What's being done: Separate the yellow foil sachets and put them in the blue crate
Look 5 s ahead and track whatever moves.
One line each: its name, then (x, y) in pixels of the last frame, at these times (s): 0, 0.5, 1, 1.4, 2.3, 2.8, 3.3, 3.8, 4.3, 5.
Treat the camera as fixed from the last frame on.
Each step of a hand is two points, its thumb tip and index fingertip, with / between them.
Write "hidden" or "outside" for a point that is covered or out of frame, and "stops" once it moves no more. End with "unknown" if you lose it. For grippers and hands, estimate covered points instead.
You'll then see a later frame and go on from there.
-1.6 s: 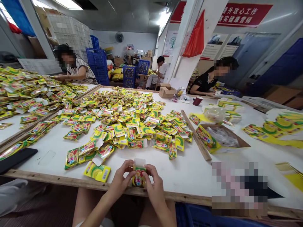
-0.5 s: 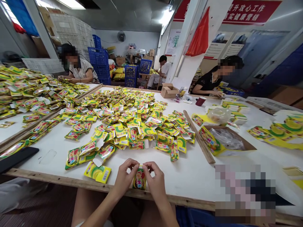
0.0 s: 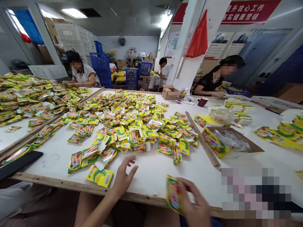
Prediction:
yellow foil sachet: (134, 139) (137, 145) (143, 181) (142, 181) (140, 181) (149, 185) hidden hidden hidden hidden
yellow foil sachet: (108, 156) (108, 156) (108, 156) (108, 156) (108, 156) (108, 156) (108, 156) (108, 156) (144, 182) (143, 182)
left hand: (136, 164)/(136, 156) (137, 145)/(133, 136) (139, 180)/(139, 165) (140, 175)/(142, 169) (139, 171)/(141, 170) (133, 177)/(137, 172) (106, 162)/(106, 161) (103, 163)/(104, 164) (136, 166)/(141, 169) (141, 171)/(143, 167)
right hand: (181, 185)/(178, 182) (181, 194)/(180, 190) (149, 176)/(149, 168) (149, 172)/(146, 173) (144, 171)/(144, 171) (159, 181)/(157, 179) unknown

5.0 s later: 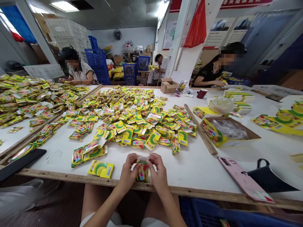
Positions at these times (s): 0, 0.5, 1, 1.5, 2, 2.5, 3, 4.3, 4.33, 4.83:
right hand: (149, 160)/(147, 157) (146, 161)/(144, 162) (146, 159)/(145, 161) (146, 163)/(144, 161) (147, 164)/(146, 161) (143, 164)/(139, 162) (143, 165)/(138, 163) (144, 160)/(142, 164) (144, 160)/(142, 164) (146, 167)/(142, 162)

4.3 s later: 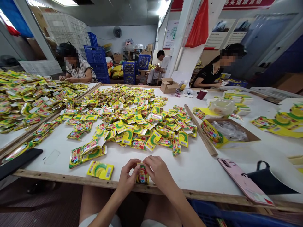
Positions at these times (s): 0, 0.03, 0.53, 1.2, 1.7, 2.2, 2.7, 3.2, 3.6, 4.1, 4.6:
yellow foil sachet: (143, 174) (143, 174) (142, 175) (143, 174) (153, 178) hidden hidden hidden hidden hidden hidden
yellow foil sachet: (127, 137) (127, 137) (127, 137) (127, 137) (127, 137) (128, 135) (144, 168) (142, 172) (140, 173) (140, 174) hidden
left hand: (139, 165)/(141, 161) (139, 164)/(141, 162) (139, 168)/(141, 164) (141, 168)/(140, 168) (148, 170)/(153, 167) (132, 142)/(127, 136) (142, 165)/(139, 154) (139, 164)/(142, 159) (139, 163)/(140, 161) (137, 167)/(140, 164) (106, 171)/(107, 166)
right hand: (145, 161)/(143, 166) (145, 161)/(143, 166) (147, 169)/(143, 164) (147, 169)/(143, 166) (160, 176)/(157, 170) unknown

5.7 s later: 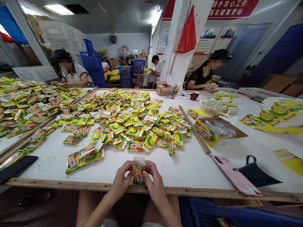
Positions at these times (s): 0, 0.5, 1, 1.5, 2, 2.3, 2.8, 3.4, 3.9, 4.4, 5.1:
yellow foil sachet: (135, 146) (135, 146) (135, 146) (135, 146) (138, 152) (139, 168) (139, 173) (139, 173) (140, 174) hidden hidden
yellow foil sachet: (87, 151) (87, 151) (87, 151) (87, 151) (87, 151) (87, 151) (87, 151) (87, 151) (87, 151) (92, 148) (138, 171)
left hand: (135, 169)/(138, 162) (138, 165)/(140, 163) (140, 160)/(140, 160) (138, 163)/(141, 162) (139, 156)/(138, 146) (140, 168)/(135, 156) (137, 164)/(138, 160) (139, 163)/(140, 161) (137, 167)/(140, 164) (100, 150)/(95, 141) (135, 168)/(132, 156)
right hand: (144, 170)/(144, 162) (143, 165)/(141, 162) (143, 159)/(143, 161) (150, 167)/(148, 167) unknown

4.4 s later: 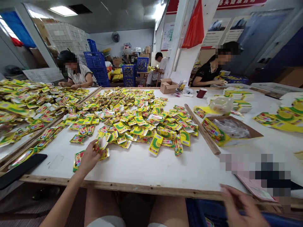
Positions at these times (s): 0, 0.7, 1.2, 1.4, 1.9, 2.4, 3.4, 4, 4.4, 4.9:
yellow foil sachet: (98, 147) (143, 171) (143, 172) (143, 175) (143, 173) (143, 172) outside hidden hidden hidden
yellow foil sachet: (156, 144) (156, 144) (156, 144) (156, 144) (156, 144) (156, 144) (156, 144) (150, 173) (144, 175) (143, 174)
left hand: (105, 149)/(100, 140) (141, 168)/(137, 156) (141, 165)/(140, 159) (141, 166)/(142, 162) (141, 162)/(142, 160) (141, 159)/(142, 161) (145, 155)/(153, 154) (148, 163)/(149, 159) (140, 166)/(137, 157) (138, 165)/(139, 161)

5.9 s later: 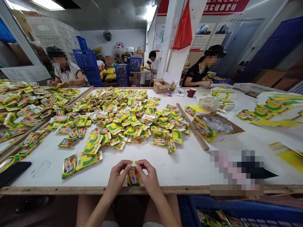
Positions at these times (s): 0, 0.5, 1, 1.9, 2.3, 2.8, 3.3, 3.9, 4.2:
left hand: (131, 164)/(133, 163) (132, 162)/(133, 163) (132, 167)/(134, 162) (131, 168)/(130, 161) (130, 168)/(127, 165) (132, 169)/(130, 166) (131, 170)/(129, 165) (131, 168)/(131, 163) (132, 167)/(134, 165)

